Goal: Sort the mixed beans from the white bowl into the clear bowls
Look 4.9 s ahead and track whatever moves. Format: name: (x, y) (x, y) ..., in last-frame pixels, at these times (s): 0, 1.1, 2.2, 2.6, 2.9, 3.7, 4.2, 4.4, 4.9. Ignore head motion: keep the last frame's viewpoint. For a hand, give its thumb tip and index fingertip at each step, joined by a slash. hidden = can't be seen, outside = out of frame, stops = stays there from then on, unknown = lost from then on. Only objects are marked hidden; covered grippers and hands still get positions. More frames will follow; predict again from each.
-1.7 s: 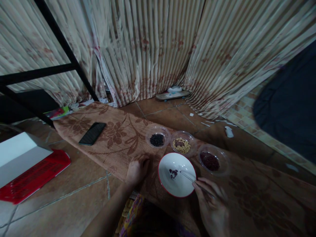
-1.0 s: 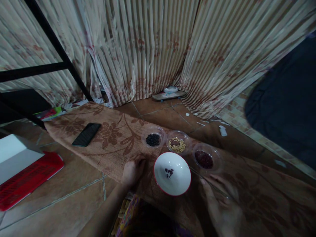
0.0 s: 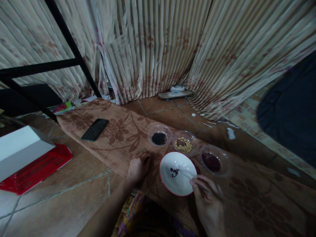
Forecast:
pair of metal chopsticks: (197, 183) (235, 174) (196, 182) (198, 181) (231, 178) (193, 188) (195, 187) (193, 190) (193, 190)
right hand: (192, 184)/(192, 180) (233, 176)/(231, 175) (189, 182)/(190, 178) (192, 182)/(192, 179) (224, 178)/(224, 176) (191, 192)/(190, 188) (193, 191)/(192, 186) (188, 192)/(187, 188) (188, 190)/(187, 187)

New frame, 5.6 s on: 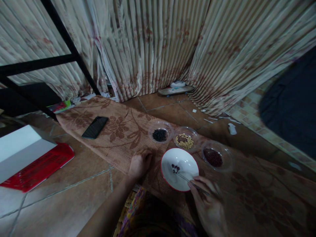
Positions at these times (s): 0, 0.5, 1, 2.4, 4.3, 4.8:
pair of metal chopsticks: (195, 184) (196, 185) (196, 185) (221, 180) (247, 174) (201, 181)
right hand: (191, 185)/(190, 183) (191, 186)/(191, 183) (192, 185)/(191, 184) (216, 180)/(216, 179) (245, 174)/(245, 174) (196, 183)/(196, 179)

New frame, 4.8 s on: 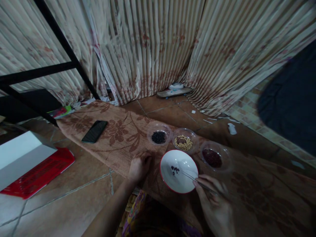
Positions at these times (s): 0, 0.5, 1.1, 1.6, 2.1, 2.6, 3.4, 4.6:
pair of metal chopsticks: (200, 183) (199, 183) (198, 182) (199, 182) (234, 179) (199, 179) (193, 178) (191, 180)
right hand: (196, 185)/(195, 181) (194, 184)/(193, 181) (193, 183)/(193, 181) (194, 183)/(193, 181) (224, 176)/(224, 174) (196, 181)/(197, 178) (187, 178)/(188, 175) (185, 178)/(184, 175)

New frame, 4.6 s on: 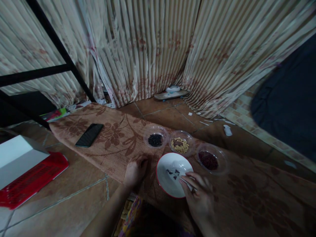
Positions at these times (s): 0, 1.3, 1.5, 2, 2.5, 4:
pair of metal chopsticks: (188, 184) (191, 184) (191, 186) (232, 188) (196, 186) hidden
right hand: (182, 182)/(181, 179) (188, 187)/(189, 185) (188, 186)/(189, 185) (221, 182)/(222, 183) (195, 188)/(197, 187) unknown

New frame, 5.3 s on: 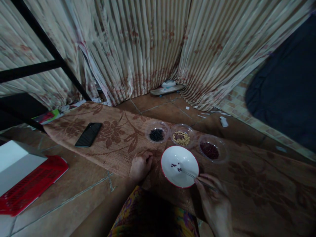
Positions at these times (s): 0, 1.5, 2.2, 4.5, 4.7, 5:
pair of metal chopsticks: (199, 180) hidden (192, 180) (234, 172) (203, 177) (200, 182)

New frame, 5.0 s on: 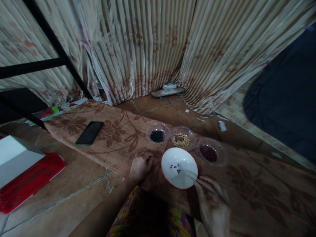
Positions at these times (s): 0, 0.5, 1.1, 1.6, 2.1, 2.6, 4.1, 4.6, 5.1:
pair of metal chopsticks: (199, 184) (199, 182) (199, 182) (220, 183) (232, 171) (202, 183) (197, 178) (187, 169) (187, 168)
right hand: (195, 184)/(196, 182) (195, 182)/(194, 181) (195, 184)/(194, 181) (210, 180)/(209, 178) (227, 170)/(227, 169) (199, 182)/(197, 182) (192, 179)/(190, 175) (183, 168)/(182, 167) (184, 167)/(182, 166)

